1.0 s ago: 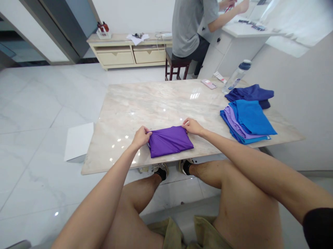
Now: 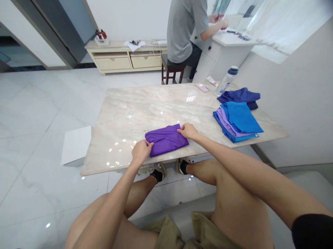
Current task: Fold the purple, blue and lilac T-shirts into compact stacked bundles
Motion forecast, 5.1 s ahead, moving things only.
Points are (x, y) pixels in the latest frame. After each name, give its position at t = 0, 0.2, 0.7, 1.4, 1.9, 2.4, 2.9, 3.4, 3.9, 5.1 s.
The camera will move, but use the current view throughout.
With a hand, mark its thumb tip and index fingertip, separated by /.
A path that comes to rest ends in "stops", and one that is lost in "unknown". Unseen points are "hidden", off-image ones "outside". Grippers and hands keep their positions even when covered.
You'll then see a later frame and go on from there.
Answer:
left hand: (152, 143)/(150, 148) (149, 141)/(148, 146) (154, 138)/(153, 133) (149, 152)/(147, 153) (149, 149)/(147, 151) (155, 149)/(154, 148) (154, 148)/(152, 151) (153, 148)/(151, 151) (158, 155)/(156, 156) (159, 146)/(156, 147)
right hand: (177, 131)/(180, 134) (179, 129)/(181, 131) (174, 121)/(172, 119) (171, 139)/(170, 140) (163, 163)/(161, 157) (159, 173)/(158, 171) (160, 178)/(162, 177) (160, 167)/(161, 167) (162, 147)/(156, 142) (197, 125)/(196, 124)

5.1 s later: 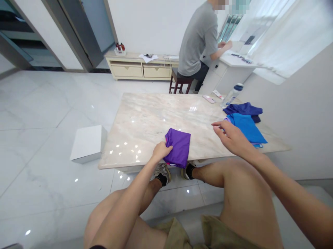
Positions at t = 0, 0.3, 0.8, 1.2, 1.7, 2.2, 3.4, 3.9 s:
purple T-shirt: (177, 147) (179, 148) (174, 148) (139, 146) (128, 145) (126, 145) stops
left hand: (171, 147)/(167, 148) (176, 150)/(172, 149) (169, 150)/(166, 148) (133, 149)/(127, 150) (139, 142)/(137, 133) (143, 148)/(142, 138) (141, 170)/(137, 163) (141, 172)/(139, 165)
right hand: (213, 128)/(210, 128) (223, 140)/(218, 141) (213, 145)/(210, 149) (214, 148)/(212, 151) (206, 148)/(205, 151) (202, 148)/(202, 151) (240, 185)/(230, 171) (243, 182)/(233, 169)

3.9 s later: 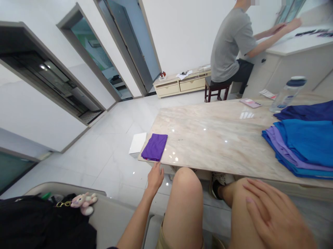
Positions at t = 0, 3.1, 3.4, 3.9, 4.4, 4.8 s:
blue T-shirt with white logos: (310, 141) (257, 111) (206, 131) (228, 149) (210, 130) (243, 131)
left hand: (161, 168)/(162, 163) (180, 202)/(175, 179) (176, 196)/(173, 174) (189, 154)/(184, 158) (162, 120)/(160, 121) (150, 124)/(148, 128)
right hand: (251, 202)/(242, 185) (298, 38)/(301, 47) outside/(329, 8) outside outside unknown

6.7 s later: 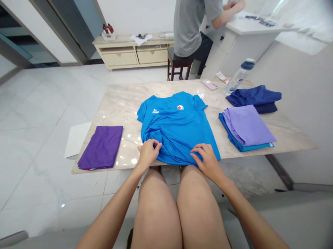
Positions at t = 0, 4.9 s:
blue T-shirt with white logos: (177, 128) (162, 55)

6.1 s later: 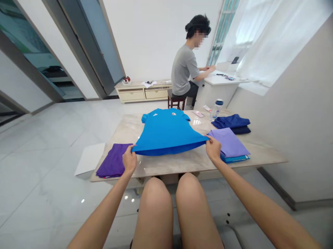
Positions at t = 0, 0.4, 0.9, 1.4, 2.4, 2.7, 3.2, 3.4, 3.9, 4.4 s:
blue T-shirt with white logos: (167, 131) (169, 141) (170, 146) (171, 149) (170, 151) (170, 151) (170, 151) (170, 151) (170, 151) (168, 152)
left hand: (133, 154)/(135, 144) (138, 167)/(139, 163) (134, 184)/(133, 182) (137, 194)/(136, 194) (143, 205)/(144, 207) (150, 160)/(151, 157) (156, 148)/(154, 142) (156, 149)/(154, 142) (154, 156)/(152, 149) (154, 156)/(152, 149)
right hand: (206, 140)/(202, 136) (205, 159)/(204, 157) (210, 179)/(211, 179) (205, 187)/(206, 186) unknown

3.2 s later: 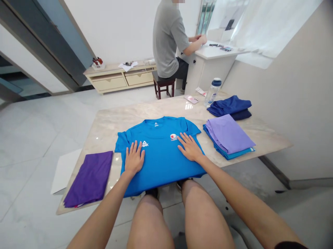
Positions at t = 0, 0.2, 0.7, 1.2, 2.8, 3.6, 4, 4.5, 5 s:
left hand: (144, 151)/(141, 143) (144, 152)/(141, 144) (141, 164)/(138, 154) (141, 164)/(138, 155) (140, 164)/(137, 155) (139, 164)/(137, 156) (140, 164)/(138, 156) (144, 170)/(139, 159) (111, 149)/(112, 148)
right hand: (179, 147)/(177, 138) (179, 147)/(178, 137) (193, 141)/(188, 140) (191, 126)/(195, 130) unknown

